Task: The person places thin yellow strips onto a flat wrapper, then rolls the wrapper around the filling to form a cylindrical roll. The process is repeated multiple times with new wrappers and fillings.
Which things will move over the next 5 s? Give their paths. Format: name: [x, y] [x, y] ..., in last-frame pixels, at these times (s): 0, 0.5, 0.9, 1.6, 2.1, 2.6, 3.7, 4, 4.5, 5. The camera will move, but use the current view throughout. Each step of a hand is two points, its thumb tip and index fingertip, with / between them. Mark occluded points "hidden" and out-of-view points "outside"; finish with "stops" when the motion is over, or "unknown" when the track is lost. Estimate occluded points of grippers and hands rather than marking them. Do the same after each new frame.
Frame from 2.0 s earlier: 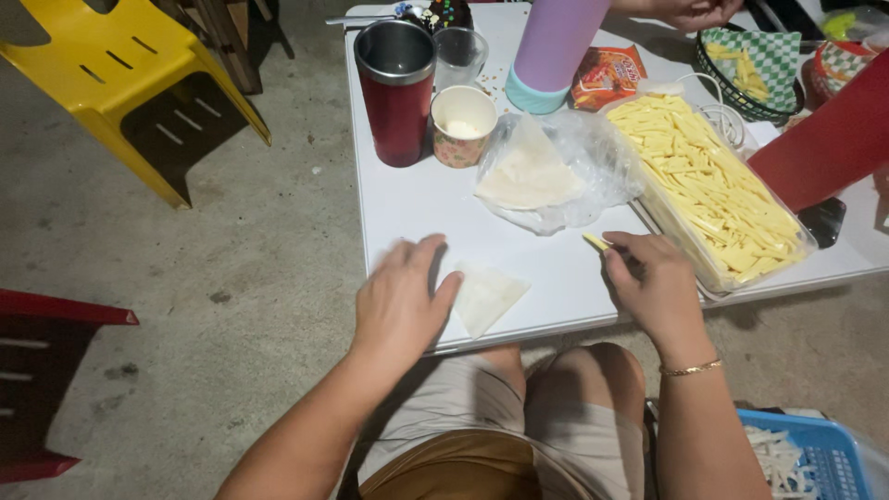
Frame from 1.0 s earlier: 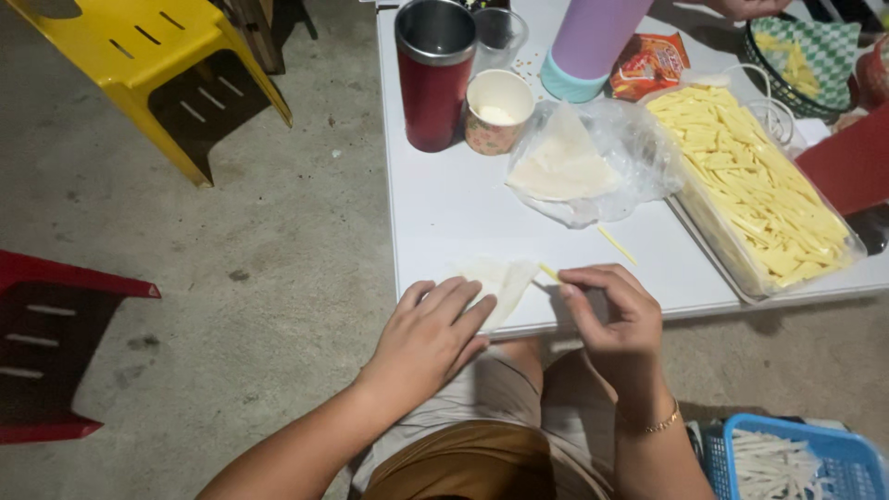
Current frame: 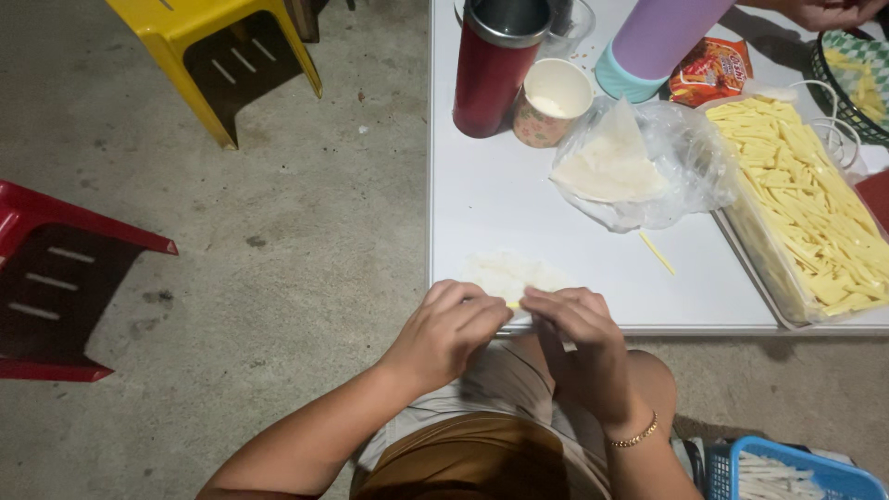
thin white wrapper: [510, 281] [533, 282] [521, 281] [526, 282] [521, 275] [539, 273] [555, 291] [550, 295] [545, 283] [545, 267]
left hand: [493, 322]/[508, 309] [507, 297]/[521, 261] [506, 317]/[498, 303] [505, 291]/[500, 283] [481, 311]/[504, 277] [489, 303]/[513, 277] [509, 317]/[535, 294] [512, 309]/[535, 292] [516, 302]/[534, 276] [523, 285]/[535, 238]
right hand: [539, 320]/[526, 302] [518, 313]/[518, 298] [518, 312]/[522, 300] [515, 307]/[518, 299] [524, 299]/[522, 284] [532, 122]/[550, 100] [582, 327]/[572, 276] [551, 312]/[553, 302] [557, 308]/[552, 279] [552, 294]/[555, 244]

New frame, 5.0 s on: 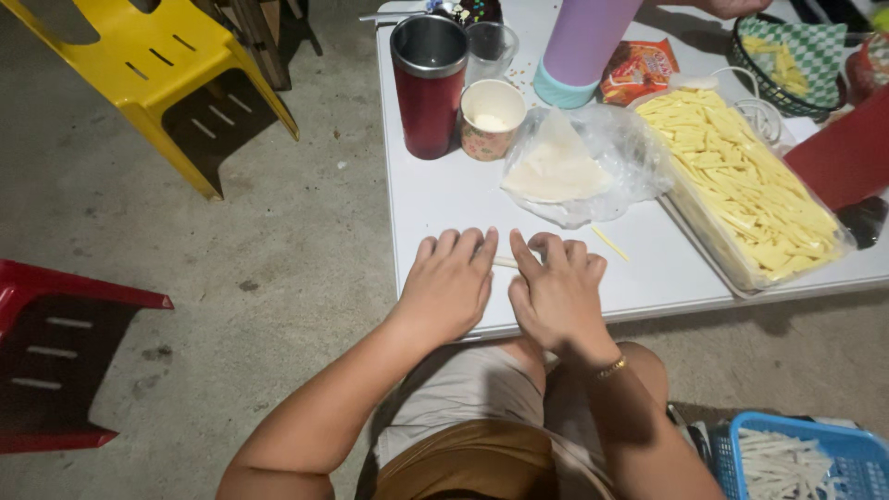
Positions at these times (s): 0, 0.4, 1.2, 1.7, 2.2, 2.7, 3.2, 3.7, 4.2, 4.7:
thin white wrapper: [504, 261] [536, 310] [550, 286] [579, 275] [602, 278] [849, 465] hidden hidden hidden hidden
thin white wrapper: hidden hidden hidden hidden hidden [577, 172] [570, 188] [524, 221] [533, 259] [543, 297]
left hand: [488, 281]/[493, 237] [502, 347]/[521, 292] [560, 372]/[537, 255] [586, 353]/[571, 236] [598, 364]/[599, 254] [564, 171]/[556, 165] [580, 139]/[568, 152] [539, 198]/[532, 172] [556, 249]/[559, 221] [519, 339]/[518, 305]
right hand: [518, 287]/[514, 240] [548, 319]/[547, 305] [567, 297]/[566, 283] [584, 291]/[589, 268] [609, 298]/[614, 276] [804, 456]/[814, 447] [644, 286]/[656, 265] [614, 249]/[622, 240] [621, 242]/[624, 241] [623, 250]/[627, 241]

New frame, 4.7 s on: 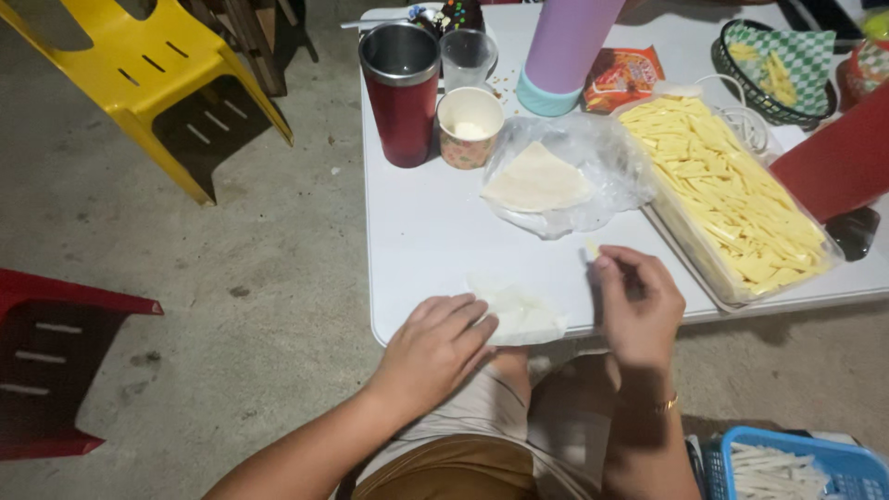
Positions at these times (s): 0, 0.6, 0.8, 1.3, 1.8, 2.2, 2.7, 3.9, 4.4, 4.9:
thin yellow cheese strip: [592, 253] [497, 312] hidden hidden hidden hidden hidden hidden hidden hidden
left hand: [493, 354]/[492, 319] [489, 351]/[489, 332] [496, 344]/[501, 327] [499, 321]/[510, 275] [507, 339]/[503, 321] [472, 342]/[499, 318] [495, 332]/[495, 317] [492, 331]/[495, 318] [484, 331]/[495, 302] [486, 332]/[502, 303]
right hand: [599, 263]/[603, 253] [521, 346]/[516, 304] [513, 348]/[522, 300] [513, 336]/[512, 324] [531, 337]/[532, 326] [539, 345]/[533, 329] [537, 338]/[531, 329] [487, 171]/[490, 161] [499, 213]/[500, 190] [514, 335]/[489, 272]

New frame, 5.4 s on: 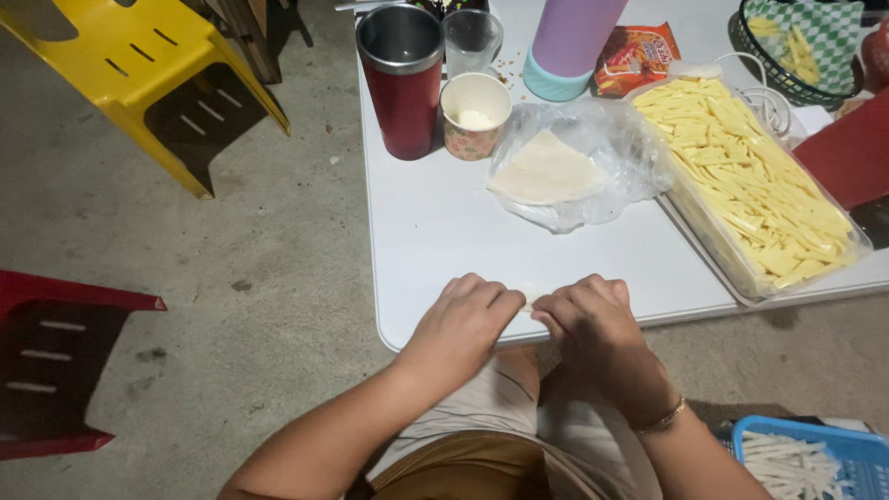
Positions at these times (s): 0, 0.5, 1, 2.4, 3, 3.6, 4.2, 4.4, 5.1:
thin white wrapper: [528, 299] [520, 294] [523, 269] [563, 286] hidden hidden hidden hidden hidden
left hand: [493, 324]/[518, 303] [494, 319]/[512, 289] [504, 290]/[507, 242] [562, 212]/[567, 176] [529, 178]/[524, 171] [539, 164]/[541, 141] [514, 116]/[547, 127] [536, 151]/[547, 136] [540, 157]/[536, 144]
right hand: [538, 320]/[536, 311] [534, 321]/[532, 292] [536, 291]/[539, 242] [605, 308]/[600, 293] [760, 373]/[778, 355] [531, 197]/[550, 155] [577, 187]/[565, 185] [606, 174]/[586, 165] [558, 176]/[558, 175]

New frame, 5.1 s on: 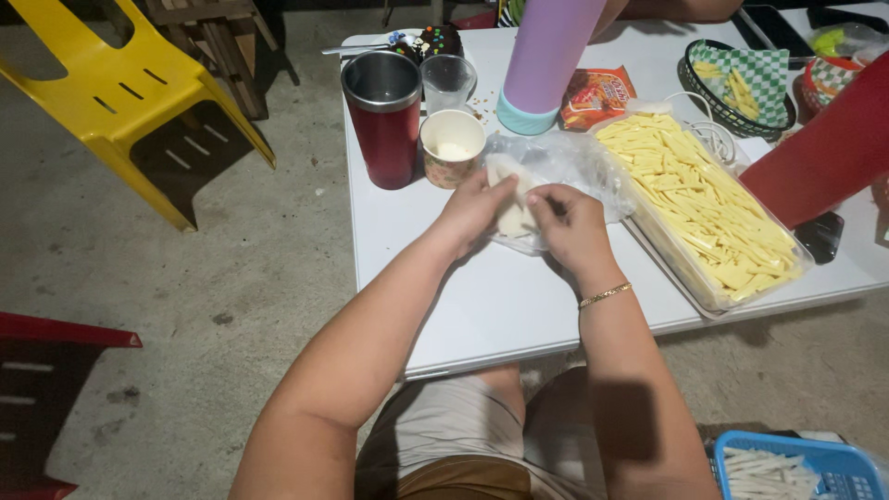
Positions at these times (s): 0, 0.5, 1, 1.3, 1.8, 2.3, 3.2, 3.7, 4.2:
stack of triangular white wrappers: [513, 199] [520, 198] [529, 213] [531, 206] [518, 200] stops
thin white wrapper: hidden [533, 198] [555, 186] [649, 189] [505, 293] [505, 293] [482, 307] [489, 306] [489, 304]
left hand: [513, 185]/[510, 173] [527, 206]/[517, 164] [510, 206]/[527, 173] [508, 218]/[523, 195] [514, 358]/[526, 305] [486, 366]/[487, 343] [483, 348]/[490, 329] [473, 356]/[492, 320] [492, 329]/[503, 290]
right hand: [531, 202]/[530, 201] [535, 195]/[534, 194] [578, 177]/[574, 178] [687, 191]/[680, 184] [645, 231]/[647, 223] [689, 189]/[694, 183] [520, 354]/[508, 330] [512, 349]/[511, 339] [514, 322]/[515, 309]

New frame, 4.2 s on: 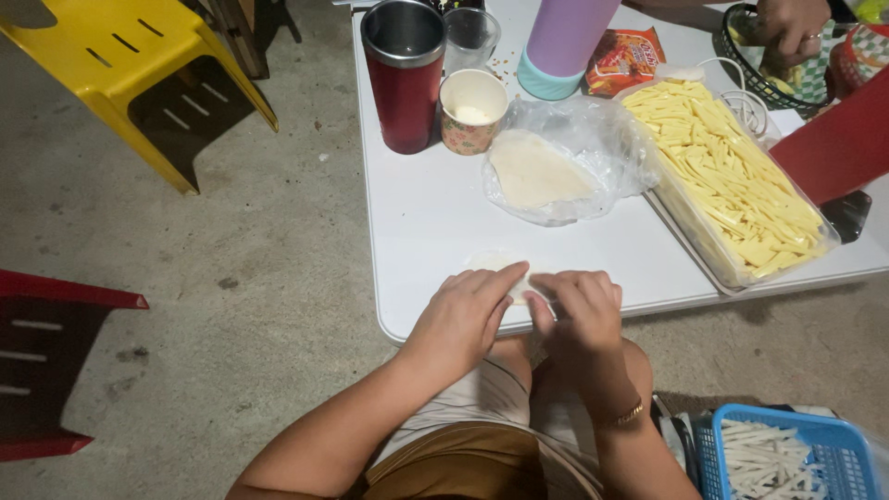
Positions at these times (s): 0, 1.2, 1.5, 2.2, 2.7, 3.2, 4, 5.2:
thin white wrapper: [511, 276] [521, 279] [517, 275] [523, 269] [533, 254] [504, 246] [531, 267] [532, 276]
left hand: [509, 303]/[522, 263] [510, 293]/[495, 279] [507, 301]/[515, 291] [497, 303]/[514, 277] [515, 298]/[520, 263] [516, 302]/[516, 265] [498, 290]/[519, 273] [487, 285]/[514, 248]
right hand: [530, 297]/[533, 283] [526, 302]/[531, 292] [526, 298]/[523, 290] [544, 287]/[536, 271] [438, 114]/[453, 93] [531, 299]/[510, 248] [536, 285]/[534, 273] [549, 285]/[547, 262]

